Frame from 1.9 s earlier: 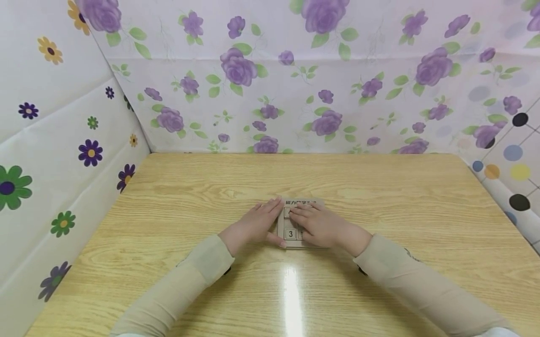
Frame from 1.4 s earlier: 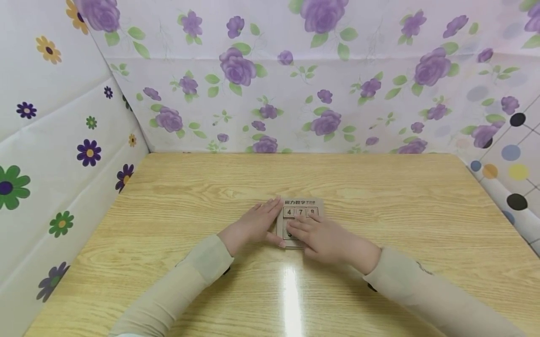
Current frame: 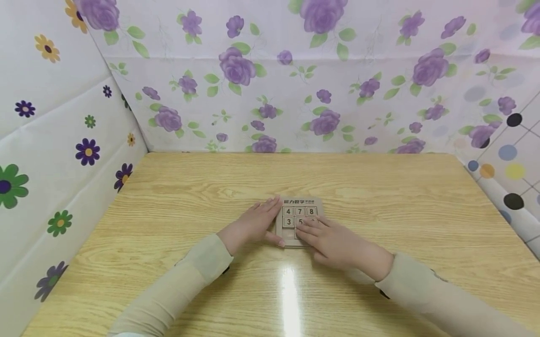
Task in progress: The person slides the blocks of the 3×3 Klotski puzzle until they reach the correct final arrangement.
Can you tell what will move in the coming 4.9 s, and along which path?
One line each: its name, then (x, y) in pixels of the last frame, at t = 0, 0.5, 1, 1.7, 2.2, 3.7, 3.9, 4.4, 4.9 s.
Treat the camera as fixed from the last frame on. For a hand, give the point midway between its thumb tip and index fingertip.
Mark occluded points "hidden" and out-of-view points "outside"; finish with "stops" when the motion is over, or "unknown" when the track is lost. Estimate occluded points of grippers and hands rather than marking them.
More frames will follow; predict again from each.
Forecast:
wooden number 1 tile: hidden hidden hidden (313, 233) (301, 233) stops
right hand: (300, 238) (295, 242) (294, 240) (317, 239) (305, 240) (311, 225) stops

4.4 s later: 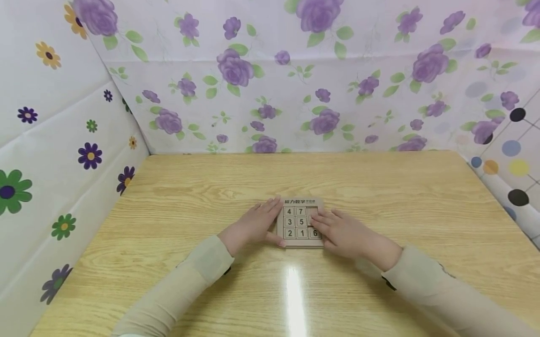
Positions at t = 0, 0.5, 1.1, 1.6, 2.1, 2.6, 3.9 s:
wooden number 7 tile: (300, 212) (300, 212) (301, 211) (311, 211) hidden hidden hidden
right hand: (313, 227) (310, 224) (299, 220) (311, 219) (301, 218) (293, 219) (292, 225)

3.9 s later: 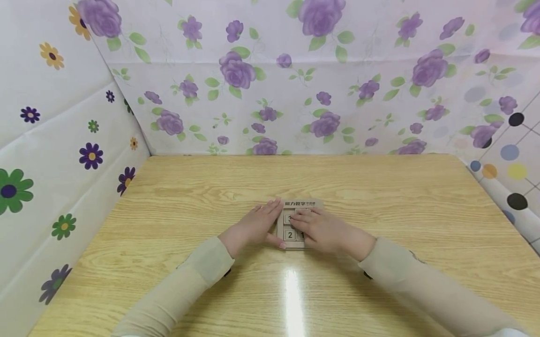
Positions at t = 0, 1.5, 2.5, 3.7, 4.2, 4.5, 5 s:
wooden number 2 tile: (290, 235) (290, 229) (290, 224) stops
wooden number 1 tile: (301, 235) hidden (301, 235) (290, 235) stops
wooden number 6 tile: hidden hidden hidden (314, 235) (310, 234) (303, 234) (303, 235)
right hand: (293, 226) (293, 235) (304, 241) (314, 242) (315, 242) (307, 243) (313, 232)

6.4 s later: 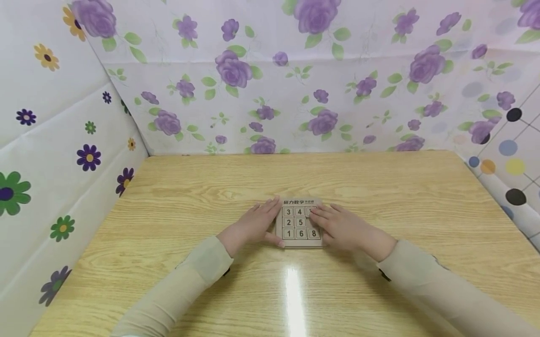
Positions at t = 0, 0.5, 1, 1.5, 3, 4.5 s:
wooden number 4 tile: (300, 212) (300, 212) (300, 212) (301, 211) hidden (311, 211)
wooden number 3 tile: (289, 212) (289, 212) (289, 212) (289, 212) (292, 212) (300, 211)
right hand: (311, 222) (313, 227) (311, 226) (300, 220) (292, 219) (292, 227)

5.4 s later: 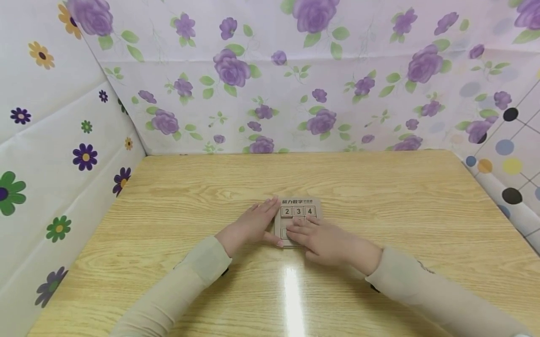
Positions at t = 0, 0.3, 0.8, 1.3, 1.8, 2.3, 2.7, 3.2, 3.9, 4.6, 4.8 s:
wooden number 6 tile: hidden hidden hidden (299, 233) (294, 233) (288, 233) stops
wooden number 8 tile: hidden hidden hidden hidden hidden hidden (311, 232) (306, 233) (299, 233) stops
wooden number 7 tile: hidden (311, 220) (311, 220) (311, 220) (311, 220) (311, 220) (311, 220) (311, 220) (310, 222) (311, 232) (311, 232)
right hand: (291, 238) (292, 240) (291, 229) (298, 234) (296, 241) (292, 240) (309, 240) (308, 241) (307, 231) (312, 239) (312, 239)

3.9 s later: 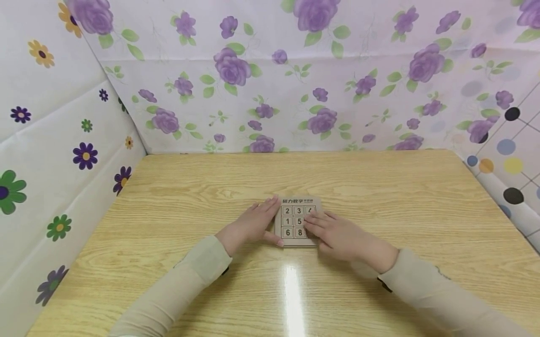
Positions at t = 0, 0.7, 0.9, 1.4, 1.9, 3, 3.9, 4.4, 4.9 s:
wooden number 4 tile: (310, 211) (310, 211) (310, 211) (310, 212) (311, 222) (312, 221) hidden hidden hidden
wooden number 3 tile: (299, 211) (299, 211) (299, 211) (299, 211) (299, 211) (310, 211) (310, 209) (310, 208) hidden
wooden number 2 tile: (288, 211) (288, 211) (288, 211) (288, 211) (288, 211) (288, 211) (299, 211) stops
right hand: (307, 231) (312, 239) (312, 238) (309, 221) (312, 231) (309, 218) (300, 218) (291, 225) (298, 222)

